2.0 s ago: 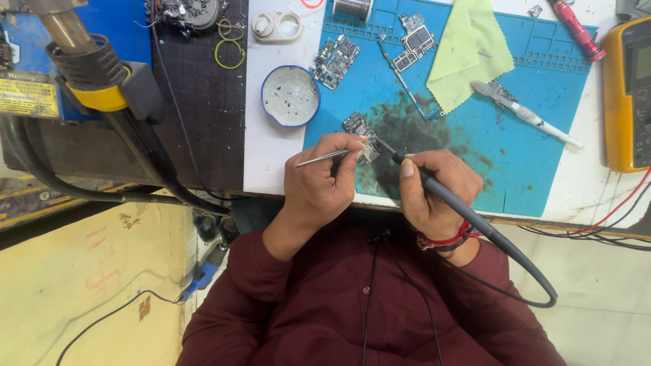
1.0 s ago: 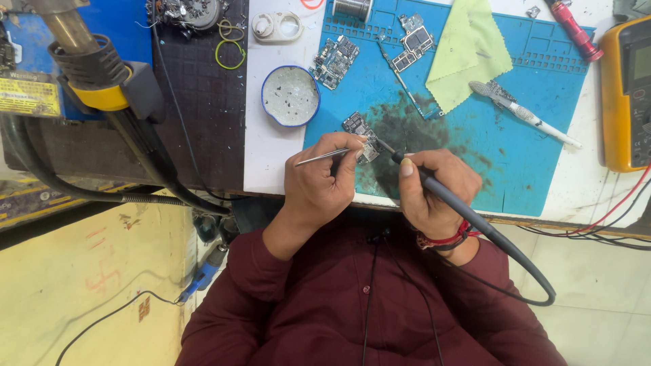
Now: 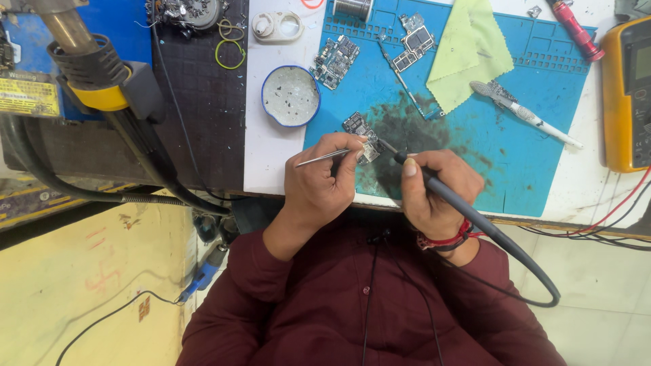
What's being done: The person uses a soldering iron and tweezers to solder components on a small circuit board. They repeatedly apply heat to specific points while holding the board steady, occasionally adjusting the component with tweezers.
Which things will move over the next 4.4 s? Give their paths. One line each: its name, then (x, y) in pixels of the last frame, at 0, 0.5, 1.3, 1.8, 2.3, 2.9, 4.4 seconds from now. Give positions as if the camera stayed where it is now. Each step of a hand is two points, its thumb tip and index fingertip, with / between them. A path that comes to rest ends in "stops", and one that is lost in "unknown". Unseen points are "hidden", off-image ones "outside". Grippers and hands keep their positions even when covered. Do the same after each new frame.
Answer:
soldering iron with dark gray handle: (436, 185) (433, 187) (434, 185) (431, 188) (429, 190) (430, 189) (387, 167)
metal tweezers: (329, 156) (328, 156) (328, 154) (327, 154) (328, 154) (328, 154) (295, 138)
left hand: (359, 148)/(355, 143) (359, 148)/(357, 143) (358, 147)/(356, 142) (358, 146)/(354, 141) (358, 147)/(354, 142) (359, 147)/(355, 142) (325, 135)/(315, 124)
right hand: (410, 157)/(416, 163) (407, 160)/(414, 165) (408, 158)/(415, 164) (406, 160)/(413, 164) (402, 162)/(411, 167) (403, 162)/(410, 167) (382, 162)/(370, 137)

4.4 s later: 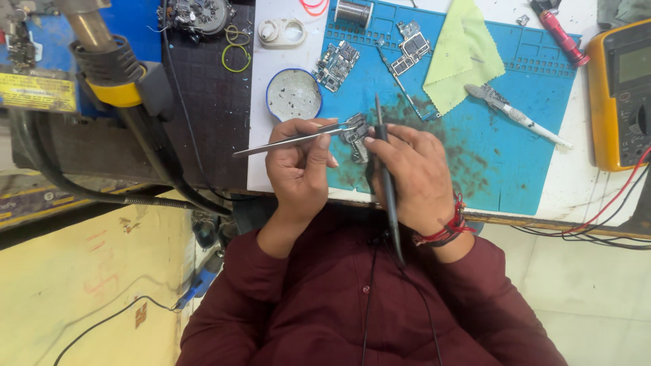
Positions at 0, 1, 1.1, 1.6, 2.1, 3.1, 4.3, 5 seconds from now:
soldering iron with dark gray handle: (386, 168) (401, 151) (419, 164) (450, 179) (437, 190) stops
metal tweezers: (296, 140) (308, 138) (311, 138) (319, 152) (322, 156) stops
small circuit board: (356, 136) (374, 126) stops
left hand: (326, 137)/(316, 126) (340, 135)/(334, 124) (344, 135)/(338, 126) (351, 149)/(346, 145) stops
right hand: (381, 164)/(370, 138) (373, 150)/(398, 118) (397, 149)/(427, 111) (425, 157)/(424, 152) (411, 167)/(415, 167) stops

